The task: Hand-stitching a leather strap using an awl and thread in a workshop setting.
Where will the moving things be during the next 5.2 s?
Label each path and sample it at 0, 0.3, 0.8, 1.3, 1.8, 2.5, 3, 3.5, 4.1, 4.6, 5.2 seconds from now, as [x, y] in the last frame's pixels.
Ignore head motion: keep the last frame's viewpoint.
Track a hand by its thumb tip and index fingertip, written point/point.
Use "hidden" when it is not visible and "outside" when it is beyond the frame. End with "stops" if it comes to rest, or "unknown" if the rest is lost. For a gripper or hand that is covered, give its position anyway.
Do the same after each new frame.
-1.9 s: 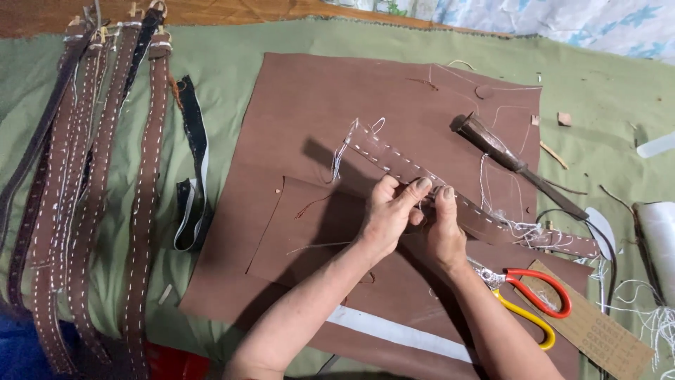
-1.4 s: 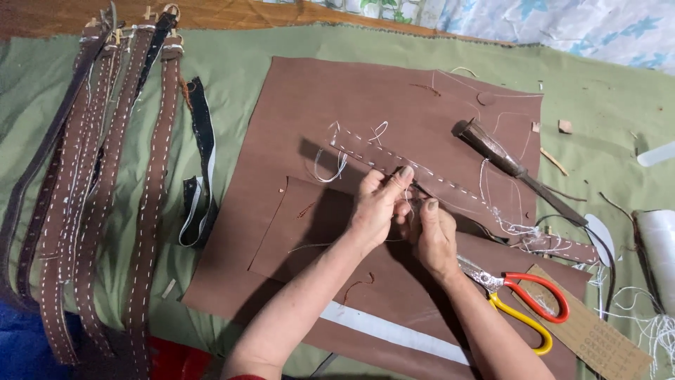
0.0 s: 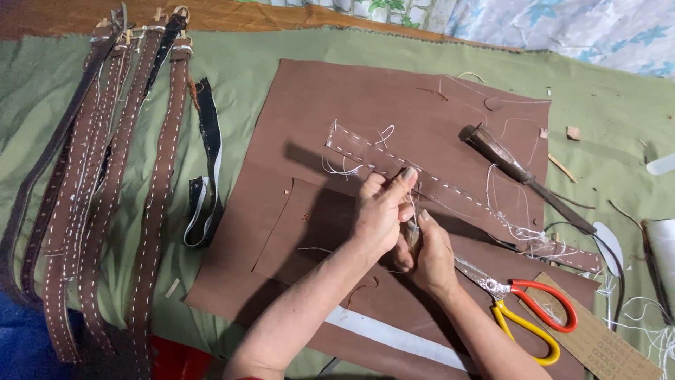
brown leather strap with white stitching: [456, 199] [457, 199] [468, 210] [469, 209] [472, 220] [463, 231] [459, 231] [459, 238] [460, 243] [459, 230] [460, 236]
wooden-handled stitching awl: [412, 234] [415, 228] [434, 206] hidden hidden hidden hidden hidden hidden hidden hidden
white stitching thread: [412, 205] [415, 203] [419, 218] [419, 195] [419, 198] [423, 197] [404, 211] [384, 192] [425, 198] [411, 217] [382, 197]
left hand: [415, 165]/[405, 176] [418, 167]/[407, 177] [423, 179]/[417, 181] [433, 215]/[415, 192] [410, 190]/[416, 188] [431, 200]/[435, 205] [397, 217]/[401, 222] [390, 196]/[394, 197] [415, 197]/[414, 202] [402, 227]/[411, 225] [381, 198]/[384, 199]
right hand: [427, 215]/[402, 223] [425, 218]/[411, 230] [456, 197]/[424, 228] [439, 190]/[423, 223] [440, 200]/[415, 215] [416, 210]/[404, 235] [427, 214]/[415, 227] [411, 219]/[399, 228] [411, 202]/[403, 211] [419, 202]/[398, 226] [416, 209]/[392, 220]

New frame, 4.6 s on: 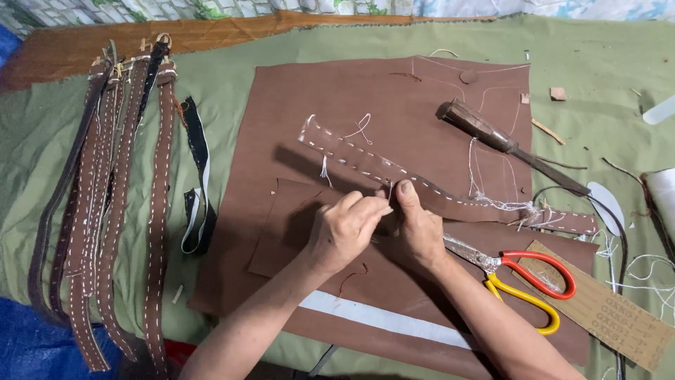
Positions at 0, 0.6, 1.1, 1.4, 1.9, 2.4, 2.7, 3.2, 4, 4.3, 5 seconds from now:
brown leather strap with white stitching: [443, 204] [443, 209] [442, 217] [443, 203] [441, 199] [443, 203] [440, 206] [435, 209] [434, 215] [434, 218] [435, 212]
white stitching thread: [389, 196] [360, 181] [399, 177] [395, 194] [388, 193] [382, 190] [381, 188] [379, 192] [379, 203] [379, 201] [373, 203]
left hand: [382, 207]/[389, 204] [360, 182]/[362, 183] [390, 174]/[391, 177] [400, 211]/[404, 210] [376, 240]/[377, 244] [366, 187]/[373, 187] [381, 192]/[377, 183] [385, 197]/[375, 197] [376, 207]/[381, 197] [374, 206]/[381, 199] [357, 212]/[362, 210]
right hand: [399, 182]/[385, 208] [396, 188]/[376, 203] [395, 204]/[386, 221] [407, 187]/[396, 216] [404, 180]/[382, 197] [393, 182]/[375, 200] [392, 200]/[390, 222] [388, 197]/[387, 219] [390, 210]/[387, 209] [391, 215]/[386, 212] [386, 184]/[373, 206]

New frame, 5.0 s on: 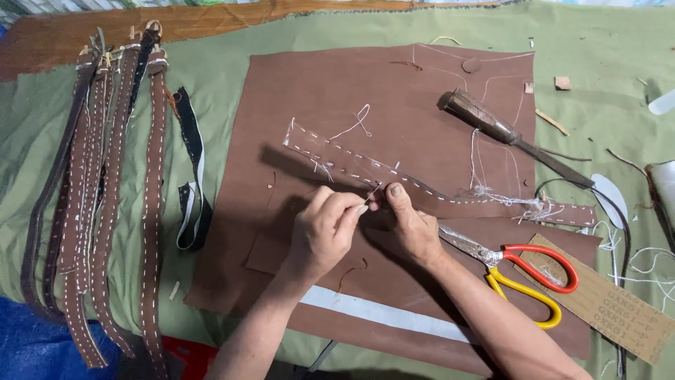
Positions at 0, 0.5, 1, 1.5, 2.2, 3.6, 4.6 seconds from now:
brown leather strap with white stitching: [435, 205] [432, 204] [435, 200] [432, 187] [425, 192] [422, 186] [417, 176]
wooden-handled stitching awl: hidden hidden hidden [370, 191] [371, 194] [386, 227] [371, 209]
white stitching thread: [371, 195] [374, 194] [374, 188] [363, 175] [360, 180] [356, 184] [357, 189]
left hand: [356, 205]/[360, 203] [349, 193]/[361, 195] [362, 177]/[367, 193] [359, 158]/[361, 180] [356, 159]/[359, 180] [340, 153]/[359, 178] [343, 157]/[353, 174]
right hand: [385, 176]/[372, 199] [395, 202]/[389, 218] [391, 198]/[393, 209] [378, 190]/[362, 197] [371, 201]/[364, 196] [377, 201]/[359, 198] [371, 207]/[366, 210]

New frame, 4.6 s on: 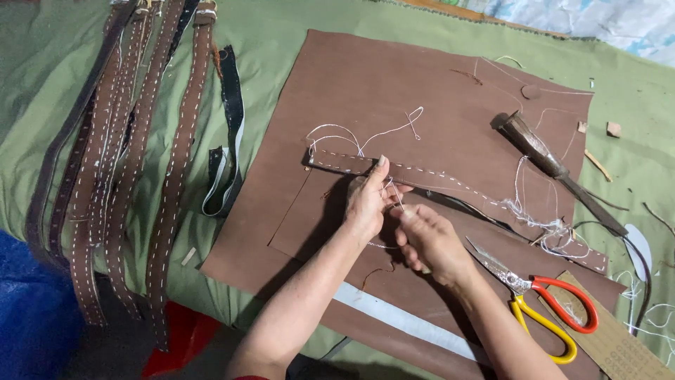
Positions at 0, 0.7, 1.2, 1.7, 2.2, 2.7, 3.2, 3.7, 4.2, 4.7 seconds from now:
brown leather strap with white stitching: [458, 190] [457, 187] [459, 186] [443, 171] [458, 183] [471, 192] [472, 192] [473, 192] [476, 194] [469, 195]
wooden-handled stitching awl: [404, 213] [411, 234] [402, 211] [398, 256] [423, 203] [447, 212] [441, 218] [437, 221] [414, 240] [417, 209]
white stitching thread: [392, 190] [392, 186] [392, 189] [383, 206] [398, 207] [409, 208] [407, 206] [405, 208] [405, 209] [403, 225]
left hand: [385, 155]/[390, 174] [380, 155]/[390, 176] [380, 156]/[387, 175] [355, 141]/[367, 162] [384, 150]/[401, 164] [405, 166]/[420, 174] [410, 162]/[427, 174] [404, 163]/[412, 189] [404, 161]/[421, 170] [395, 162]/[411, 175]
right hand: [405, 211]/[397, 213] [409, 209]/[401, 211] [403, 214]/[402, 212] [391, 228]/[383, 245] [423, 206]/[410, 207] [418, 203]/[432, 206] [412, 213]/[425, 209] [403, 214]/[422, 208] [391, 236]/[397, 230] [423, 221]/[415, 214]

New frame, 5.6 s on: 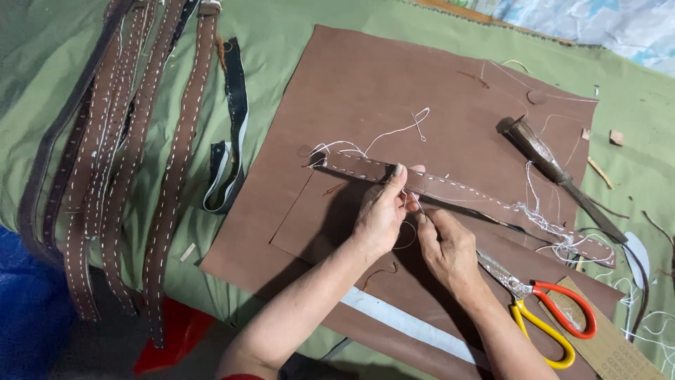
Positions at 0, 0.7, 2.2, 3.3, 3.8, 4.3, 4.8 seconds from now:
brown leather strap with white stitching: [470, 198] [467, 209] [483, 203] [483, 210] stops
wooden-handled stitching awl: [421, 213] [429, 223] [431, 202] [425, 205] stops
white stitching thread: [409, 224] [417, 230] [421, 210] [406, 216] [409, 189] [415, 185] [417, 185]
left hand: [404, 164]/[419, 167] [428, 176]/[445, 187] [416, 172]/[434, 206] [418, 179]/[422, 177] [409, 172]/[410, 175] [410, 175]/[412, 179] [414, 182]/[415, 184]
right hand: [424, 219]/[417, 218] [434, 223]/[432, 207] [433, 212]/[428, 213] [425, 215]/[434, 213] stops

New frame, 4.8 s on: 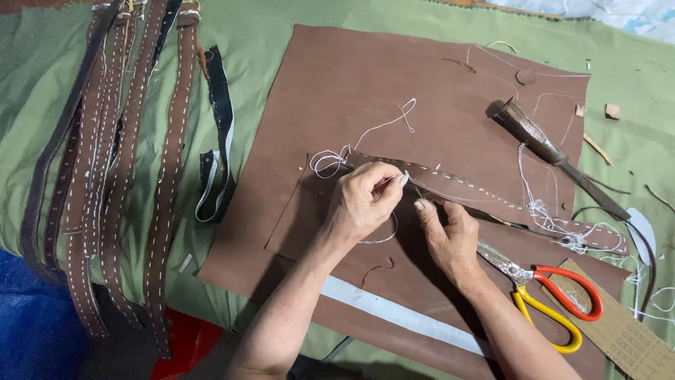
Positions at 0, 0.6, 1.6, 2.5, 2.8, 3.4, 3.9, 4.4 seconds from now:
brown leather strap with white stitching: [477, 198] [474, 211] [479, 193] [483, 199] [481, 198] [474, 191] [464, 189] [461, 187]
wooden-handled stitching awl: [419, 196] hidden [420, 198] [418, 200] [418, 200] [415, 202] [408, 211] [409, 214]
white stitching thread: [404, 179] [391, 215] [408, 176] [407, 181] [407, 182] [403, 183] [396, 185] [398, 184]
left hand: [400, 177]/[401, 179] [393, 175]/[390, 181] [399, 181]/[394, 187] [396, 185]/[393, 185] [400, 185]/[392, 192] [398, 172]/[405, 191] [388, 167]/[389, 183] [388, 166]/[391, 186]
right hand: [423, 210]/[431, 205] [409, 213]/[420, 205] [424, 202]/[419, 203] [417, 206]/[423, 202] [416, 207]/[424, 204] [420, 204]/[411, 211] [416, 209]/[404, 223] [418, 211]/[406, 221]

